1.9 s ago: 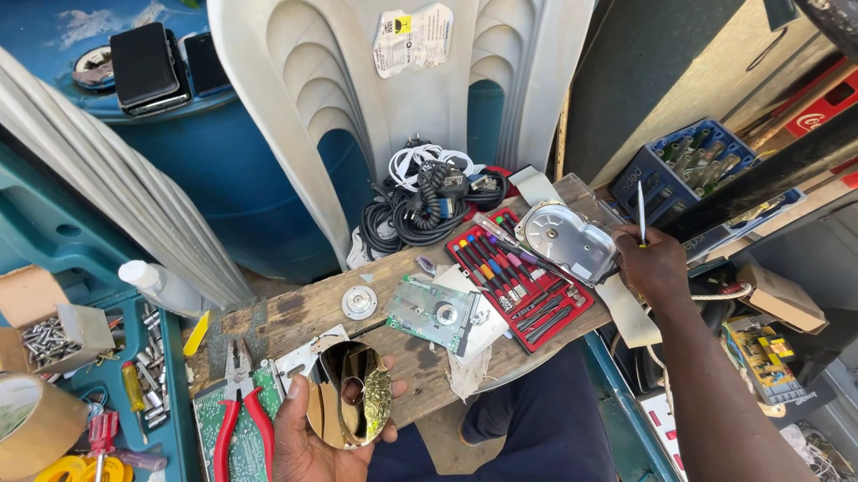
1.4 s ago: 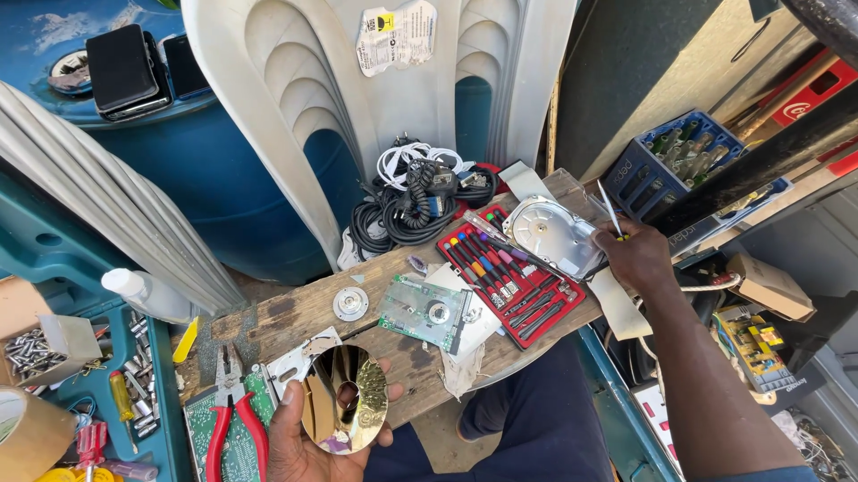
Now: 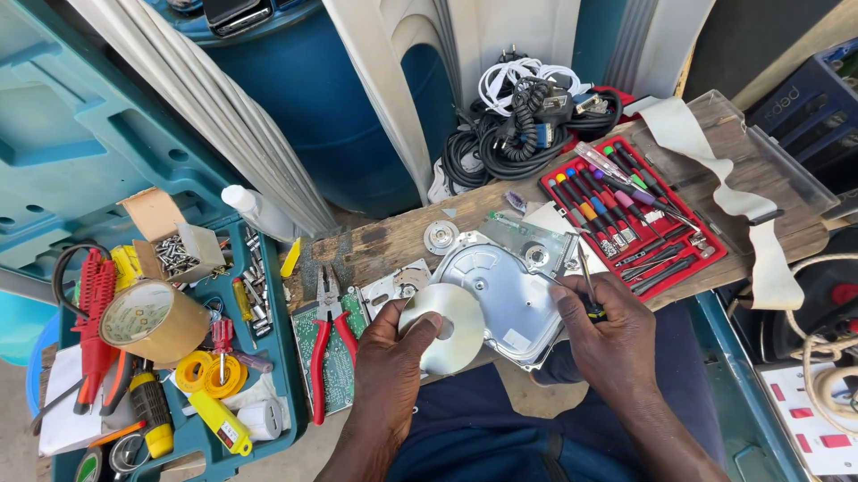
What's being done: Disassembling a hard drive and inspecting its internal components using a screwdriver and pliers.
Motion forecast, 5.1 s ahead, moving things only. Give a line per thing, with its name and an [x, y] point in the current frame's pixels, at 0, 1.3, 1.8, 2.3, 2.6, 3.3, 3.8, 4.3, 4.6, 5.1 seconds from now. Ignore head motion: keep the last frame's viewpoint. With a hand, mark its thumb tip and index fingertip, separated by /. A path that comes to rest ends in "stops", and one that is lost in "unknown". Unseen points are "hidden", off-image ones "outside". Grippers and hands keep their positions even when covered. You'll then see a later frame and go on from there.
shiny hard drive platter: [442, 328] [448, 326] [443, 327] [467, 351] [462, 355] [461, 348] [456, 344] [450, 344] [451, 345] [444, 341]
yellow and black screwdriver: [591, 295] [553, 312] [559, 327] [593, 318] [585, 319] [698, 282] [698, 237] [585, 270] [586, 267] [573, 269]
silver hard drive cover: [501, 297] [464, 339] [454, 337] [463, 341] [468, 345] [461, 346] [455, 345] [452, 347] [454, 347] [445, 345]
thin rubber gasket: hidden hidden hidden [532, 360] [509, 313] [630, 221] [613, 219] stops
left hand: [436, 319]/[434, 306] [398, 298]/[407, 303] [373, 297]/[400, 286] [395, 303]/[414, 290] [412, 305]/[421, 300] [438, 317]/[421, 293] [429, 314]/[414, 296] [422, 310]/[406, 293] [424, 311]/[412, 293] [419, 309]/[405, 294]
right hand: [559, 292]/[560, 287] [513, 329]/[518, 331] [518, 334]/[515, 323] [559, 317]/[556, 306] [551, 317]/[549, 306] [660, 258]/[656, 261] [663, 231]/[674, 227] [573, 280]/[576, 254] [575, 280]/[579, 252] [575, 279]/[576, 265]

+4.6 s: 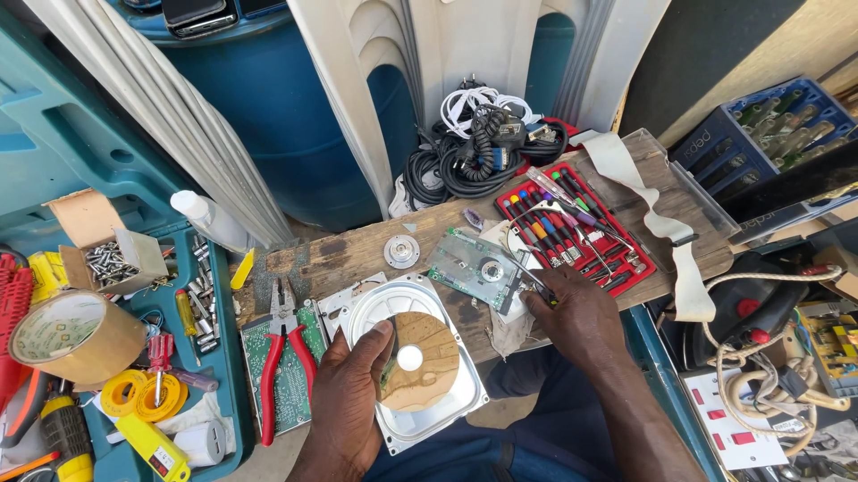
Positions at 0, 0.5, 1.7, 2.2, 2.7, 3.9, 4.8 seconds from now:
shiny hard drive platter: [410, 359] [403, 355] [395, 347] [395, 348] [396, 350] [419, 354] [431, 342]
yellow and black screwdriver: [538, 284] [526, 286] [506, 336] [501, 365] [478, 334] [524, 289] [543, 287]
silver hard drive cover: [413, 361] [405, 359] [396, 351] [395, 352] [398, 354] [417, 348] [427, 337]
thin rubber gasket: [566, 238] [566, 238] [566, 238] [566, 238] [566, 238] [559, 240] [535, 241]
left hand: [384, 325]/[372, 307] [380, 323]/[365, 308] [368, 318]/[348, 299] [368, 319]/[347, 303] [369, 320]/[357, 300] [397, 327]/[390, 309] [412, 317]/[389, 298]
right hand: [528, 295]/[531, 270] [528, 294]/[528, 282] [495, 356]/[507, 353] [486, 378]/[513, 387] [476, 345]/[476, 310] [506, 299]/[519, 306] [517, 295]/[538, 288]

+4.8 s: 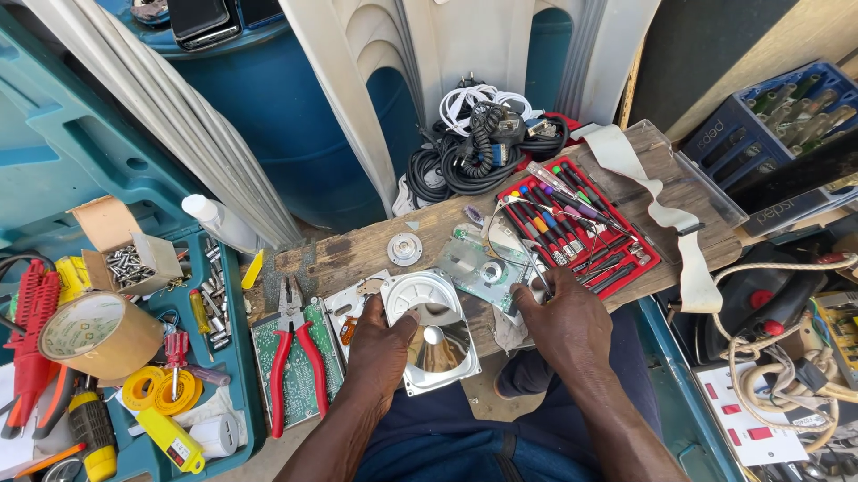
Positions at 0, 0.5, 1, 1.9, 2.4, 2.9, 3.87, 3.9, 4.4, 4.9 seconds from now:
shiny hard drive platter: [433, 336] [428, 331] [428, 330] [430, 332] [431, 331] [430, 332] [415, 328] [415, 328] [421, 328] [413, 329]
yellow and black screwdriver: [543, 280] [559, 270] [661, 242] [746, 218] [759, 218] [729, 215] outside outside outside outside
silver hard drive cover: [429, 331] [425, 328] [426, 327] [426, 331] [427, 332] [426, 331] [413, 317] stops
white ribbon cable: [664, 214] [664, 214] [664, 214] [664, 214] [664, 214] [669, 213] [788, 163] [793, 167] [809, 222] outside
thin rubber gasket: [534, 234] [534, 233] [625, 217] [686, 240] [661, 254] [666, 268] [856, 244] outside outside outside
left hand: [413, 311]/[391, 294] [408, 304]/[390, 277] [407, 304]/[394, 277] [412, 305]/[403, 283] [413, 305]/[402, 281] [411, 304]/[397, 281] [401, 307]/[390, 286] stops
right hand: [517, 288]/[539, 282] [558, 281]/[556, 270] [630, 238]/[633, 232] [728, 228]/[719, 237] [723, 223]/[717, 239] [684, 222]/[707, 213] [781, 217]/[819, 196] [787, 222]/[823, 200] [846, 295]/outside outside

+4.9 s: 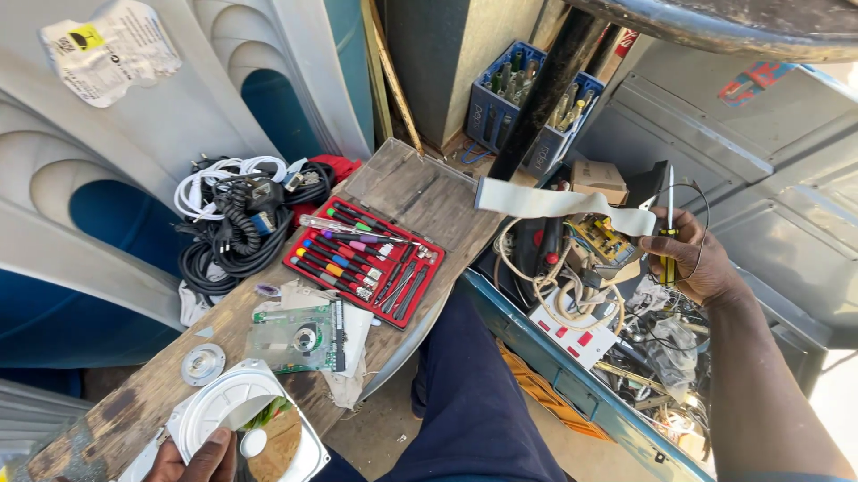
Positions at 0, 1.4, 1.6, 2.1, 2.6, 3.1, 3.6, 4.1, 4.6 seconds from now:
shiny hard drive platter: [255, 442] [251, 446] [245, 445] [248, 446] [245, 444] [255, 439] [274, 418] [315, 382] [308, 379]
yellow and black screwdriver: [669, 230] [522, 232] [411, 285] [350, 316] [391, 308] [457, 281] [442, 295] [423, 319] [413, 319]
silver hard drive cover: [248, 431] [249, 448] [243, 446] [247, 448] [244, 446] [252, 443] [274, 432] [274, 429] [227, 430]
white ribbon cable: [583, 204] [529, 221] stops
green hard drive circuit board: [296, 337] [296, 337] [296, 337] [303, 344] [316, 331] [379, 285] [356, 298] [333, 327] [328, 326]
left hand: [222, 430]/[203, 411] [218, 436]/[202, 407] [212, 436]/[194, 405] [212, 436]/[195, 407] [210, 438]/[193, 410] [218, 434]/[203, 409] [239, 433]/[236, 409] [243, 433]/[237, 405] [218, 440]/[198, 418]
right hand: [642, 247]/[652, 218] [506, 258]/[518, 272] [388, 305]/[394, 300] [331, 341]/[365, 332] [356, 318]/[379, 317] [422, 285]/[444, 263] [405, 296]/[417, 263] [386, 324]/[397, 288] [376, 330]/[399, 297]

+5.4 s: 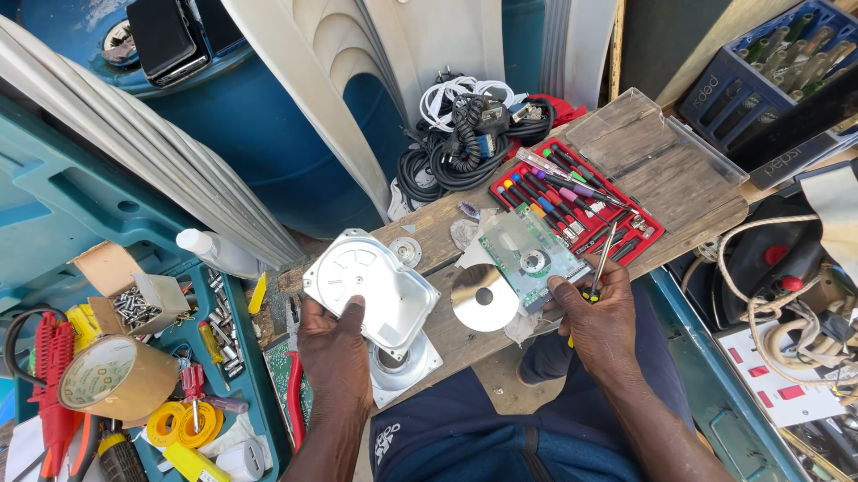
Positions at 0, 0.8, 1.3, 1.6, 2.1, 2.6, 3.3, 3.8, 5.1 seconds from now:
yellow and black screwdriver: [594, 284] [579, 277] [438, 315] [436, 327] [589, 228] [517, 305] [556, 271] [555, 273] [504, 322]
silver hard drive cover: [370, 292] [426, 302] [442, 310] [450, 320] [455, 325] [451, 308] [501, 264] [504, 267] hidden
green hard drive circuit board: [530, 257] [507, 266] stops
hard drive base with actuator arm: [399, 364] [399, 364] [399, 364] [399, 364] [399, 364] [399, 364] [394, 345] [396, 344] [459, 324]
left hand: [361, 301]/[333, 272] [387, 299]/[374, 285] [410, 303]/[407, 291] [419, 310]/[407, 299] [409, 306]/[398, 300] [408, 303]/[392, 291] [385, 329]/[367, 297] [389, 321]/[365, 279] [443, 294]/[430, 247]
right hand: [553, 281]/[583, 256] [549, 281]/[561, 257] [456, 324]/[435, 303] [452, 331]/[446, 320] [577, 233]/[580, 231] [490, 306]/[498, 311] [531, 277]/[531, 276] [530, 276]/[529, 278] [489, 311]/[468, 310]

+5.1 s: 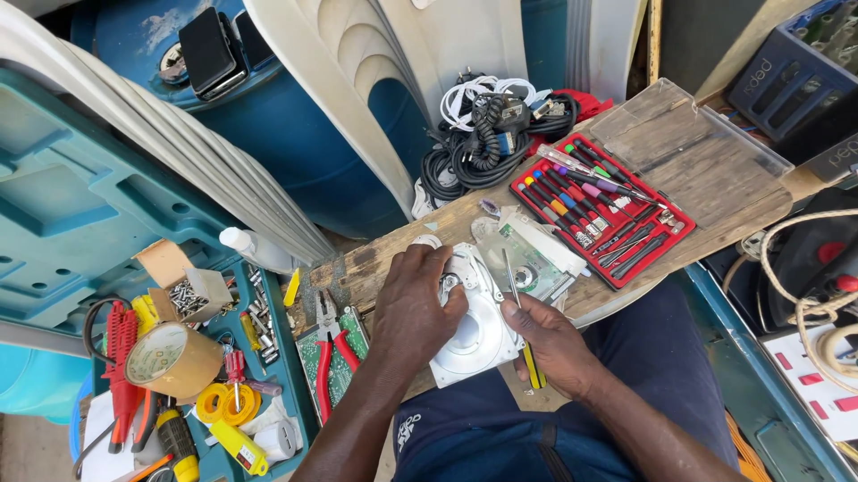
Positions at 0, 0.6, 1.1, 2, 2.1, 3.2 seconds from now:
yellow and black screwdriver: [520, 319] [522, 326] [572, 293] [564, 297] [562, 296] [543, 299]
hard drive base with actuator arm: [472, 319] [478, 323] [515, 278] [513, 274] [510, 273] [473, 303]
round metal spindle motor: [426, 242] [426, 242] [425, 250] [506, 301] [505, 300] [479, 316]
left hand: [459, 290]/[447, 245] [464, 295]/[448, 251] [421, 280]/[420, 238] [518, 327]/[512, 280] [515, 323]/[504, 277] [406, 248]/[428, 239]
right hand: [504, 308]/[485, 307] [499, 327]/[485, 316] [544, 292]/[541, 289] [546, 292]/[530, 269] [546, 292]/[528, 269] [525, 301]/[517, 263]

